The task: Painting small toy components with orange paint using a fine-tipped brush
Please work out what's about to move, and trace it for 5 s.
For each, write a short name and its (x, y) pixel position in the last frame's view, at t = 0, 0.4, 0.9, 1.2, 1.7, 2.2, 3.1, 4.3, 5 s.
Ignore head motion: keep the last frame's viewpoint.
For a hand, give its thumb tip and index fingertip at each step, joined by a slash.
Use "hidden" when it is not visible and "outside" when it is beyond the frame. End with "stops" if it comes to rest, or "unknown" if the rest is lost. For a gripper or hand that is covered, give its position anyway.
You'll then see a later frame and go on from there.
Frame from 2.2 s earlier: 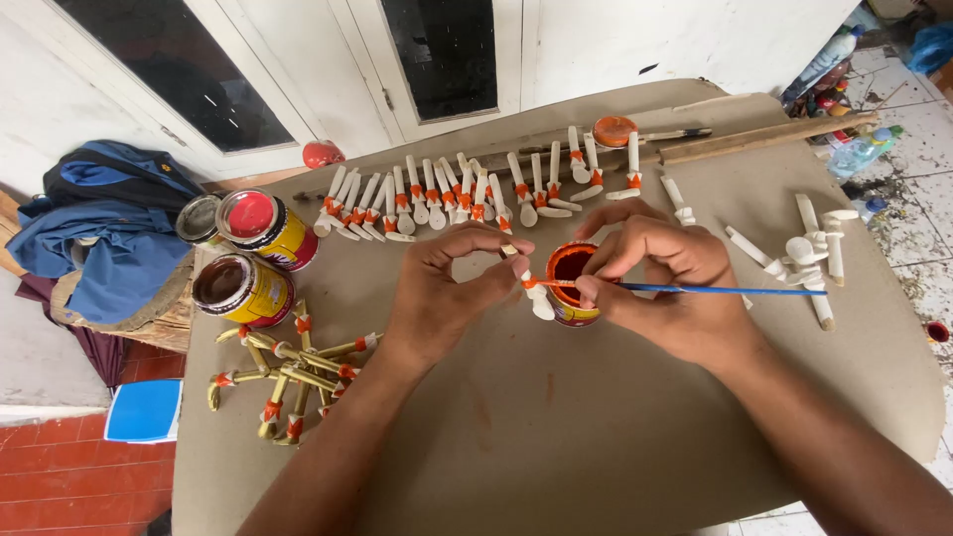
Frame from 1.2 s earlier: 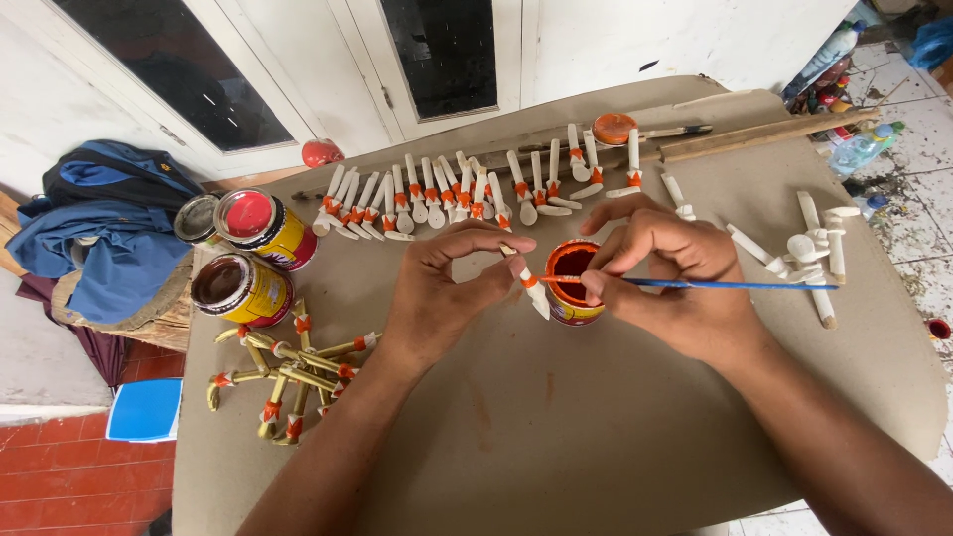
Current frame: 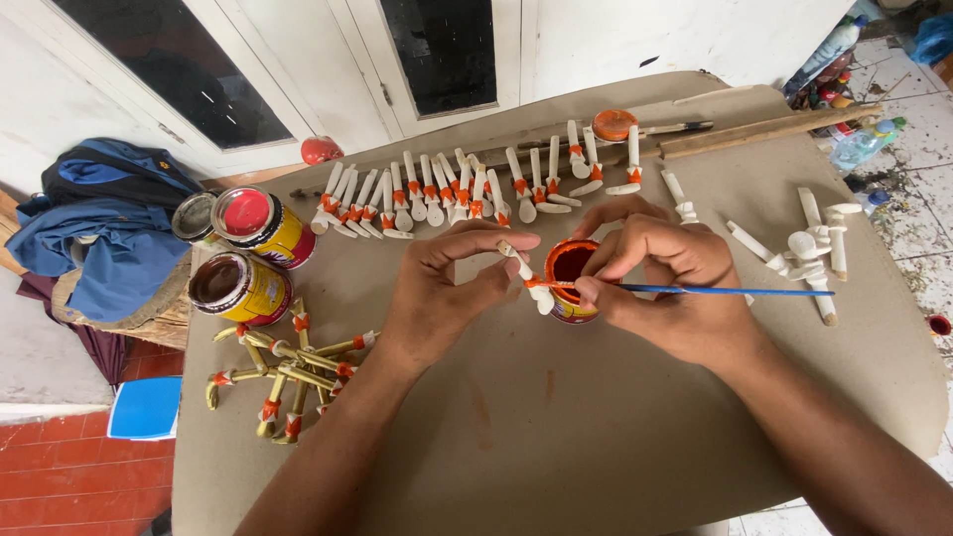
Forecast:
thin blue-handled paintbrush: (683, 289) (683, 285) (694, 279) (691, 281) (687, 294) (685, 295) (700, 285) (702, 279) (699, 289)
left hand: (517, 268)/(529, 238) (514, 265)/(527, 238) (512, 267)/(527, 236) (512, 268)/(528, 240) (512, 264)/(534, 241) (513, 263)/(533, 241) (510, 265)/(532, 244) (509, 262)/(532, 244) (526, 266)/(511, 261)
right hand: (570, 286)/(600, 292) (572, 283)/(598, 290) (582, 277)/(609, 281) (581, 281)/(609, 285) (580, 293)/(607, 295) (575, 293)/(607, 298) (592, 283)/(634, 289) (594, 275)/(639, 283) (597, 287)/(633, 290)

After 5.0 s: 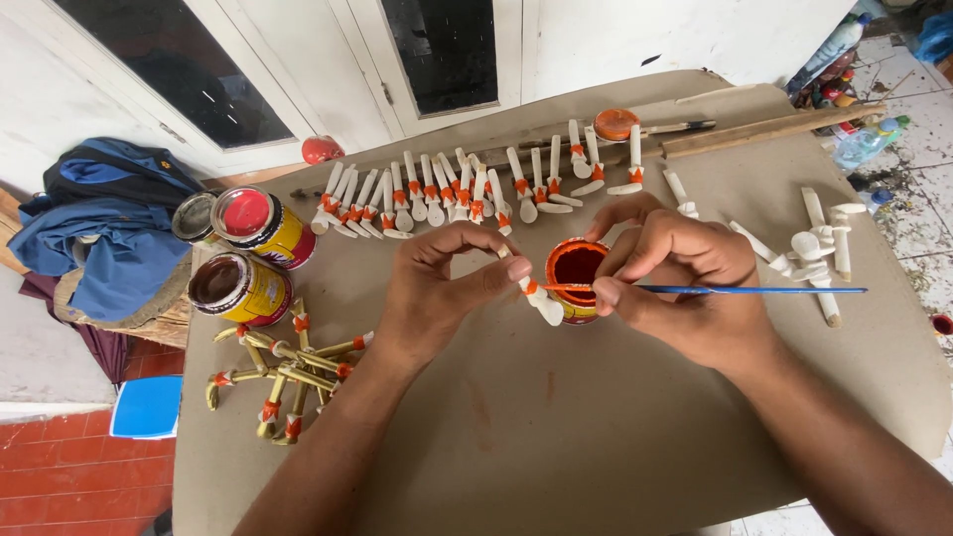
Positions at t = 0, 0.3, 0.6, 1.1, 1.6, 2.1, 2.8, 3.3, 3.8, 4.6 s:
thin blue-handled paintbrush: (701, 290) (689, 298) (681, 301) (692, 291) (680, 302) (692, 292) (687, 291) (683, 304) (688, 291) (700, 283)
right hand: (598, 287)/(635, 291) (583, 297)/(618, 299) (572, 300)/(606, 298) (584, 284)/(614, 288) (570, 296)/(607, 299) (583, 282)/(611, 292) (580, 285)/(610, 289) (574, 305)/(613, 302) (580, 285)/(617, 291) (590, 277)/(630, 277)

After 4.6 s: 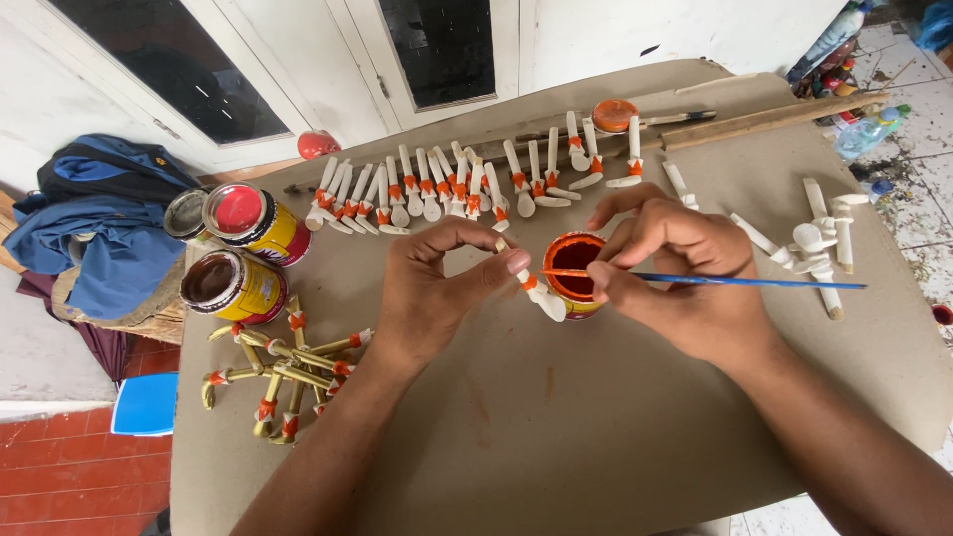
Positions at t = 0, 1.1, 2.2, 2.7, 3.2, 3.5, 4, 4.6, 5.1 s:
thin blue-handled paintbrush: (701, 278) (689, 299) (688, 300) (698, 294) (691, 294) (698, 293) (696, 288) (694, 290) (703, 287)
right hand: (589, 273)/(629, 273) (574, 296)/(607, 298) (574, 294)/(609, 297) (582, 291)/(624, 293) (576, 283)/(614, 289) (582, 288)/(619, 290) (583, 280)/(618, 285) (580, 280)/(616, 288) (593, 279)/(627, 286)

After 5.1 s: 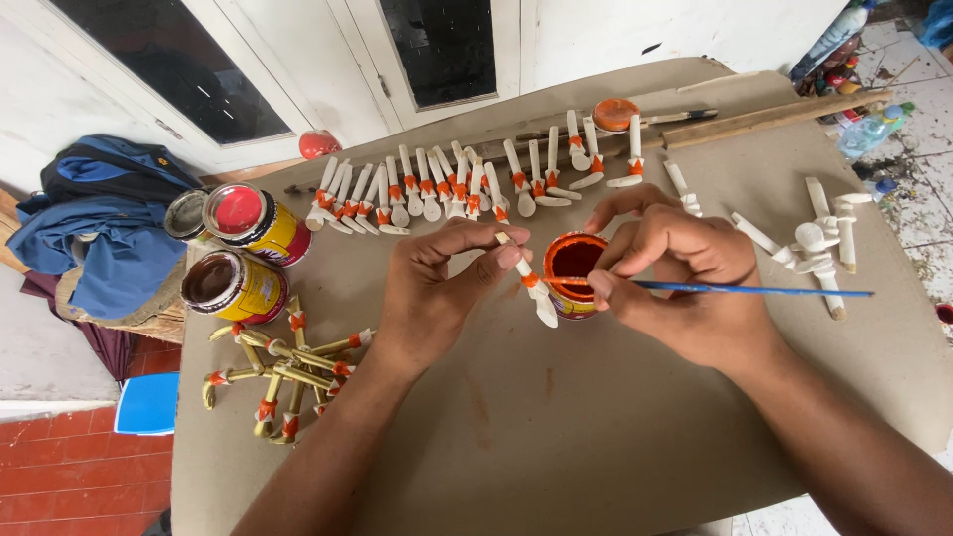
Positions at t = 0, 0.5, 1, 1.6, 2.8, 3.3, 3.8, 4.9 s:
left hand: (516, 252)/(523, 245) (512, 250)/(521, 240) (515, 249)/(526, 242) (517, 252)/(524, 245) (512, 247)/(527, 246) (511, 247)/(530, 232) (510, 245)/(528, 231) (505, 239)/(526, 222)

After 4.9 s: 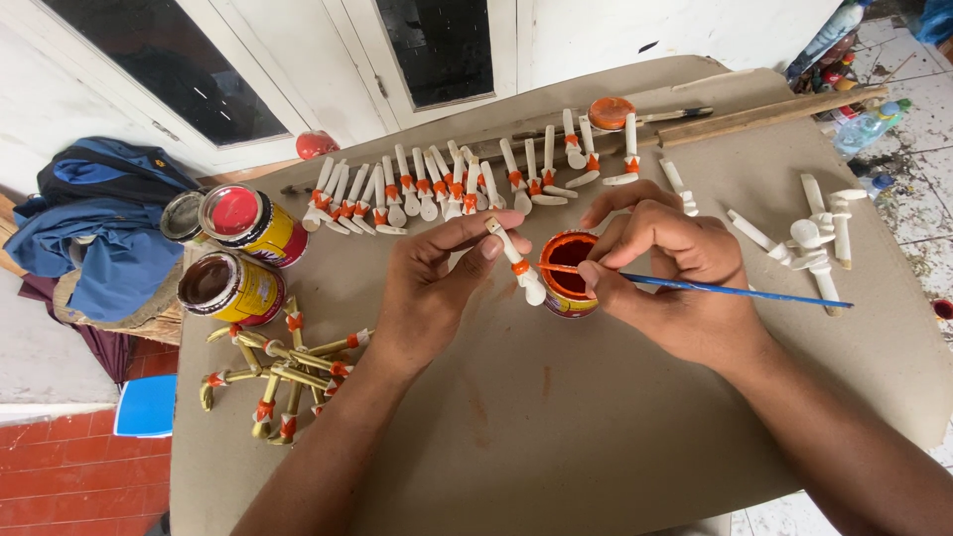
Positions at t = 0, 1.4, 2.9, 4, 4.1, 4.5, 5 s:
white toy piece with orange band: (518, 264) (519, 266) (502, 273) (488, 301) (488, 300) (482, 295) (495, 281)
thin blue-handled paintbrush: (695, 287) (682, 291) (737, 231) (609, 261) (606, 265) (671, 206) (673, 193)
left hand: (500, 238)/(521, 221) (503, 239)/(523, 223) (500, 237)/(496, 249) (487, 269)/(486, 263) (484, 268)/(485, 260) (479, 263)/(478, 257) (493, 253)/(488, 243)
right hand: (581, 270)/(615, 273) (569, 277)/(602, 281) (680, 230)/(651, 216) (571, 275)/(575, 273) (572, 274)/(576, 273) (623, 219)/(626, 232) (641, 196)/(625, 221)

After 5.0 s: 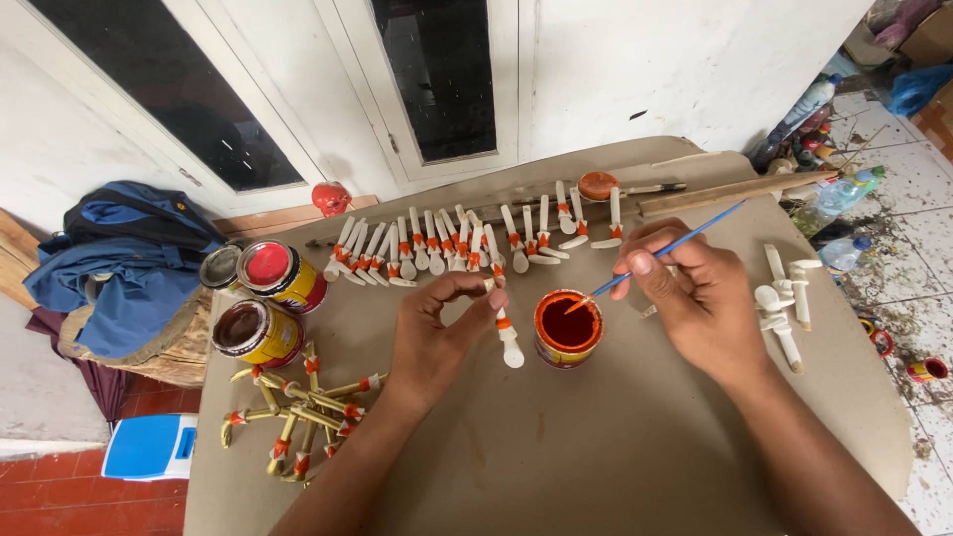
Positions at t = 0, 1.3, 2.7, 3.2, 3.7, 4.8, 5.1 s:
thin blue-handled paintbrush: (655, 256) (702, 282) (666, 346) (655, 346) (662, 345) (649, 350) (646, 350)
left hand: (503, 299)/(498, 289) (510, 283)/(504, 278) (517, 287)/(512, 284) (520, 291)/(512, 286) (520, 290)/(512, 285) (526, 297)/(505, 295) (527, 296)/(506, 295)
right hand: (629, 257)/(616, 276) (625, 272)/(656, 266) (580, 349)/(611, 340) (571, 344)/(602, 342) (578, 344)/(607, 338) (567, 349)/(602, 346) (564, 349)/(594, 347)

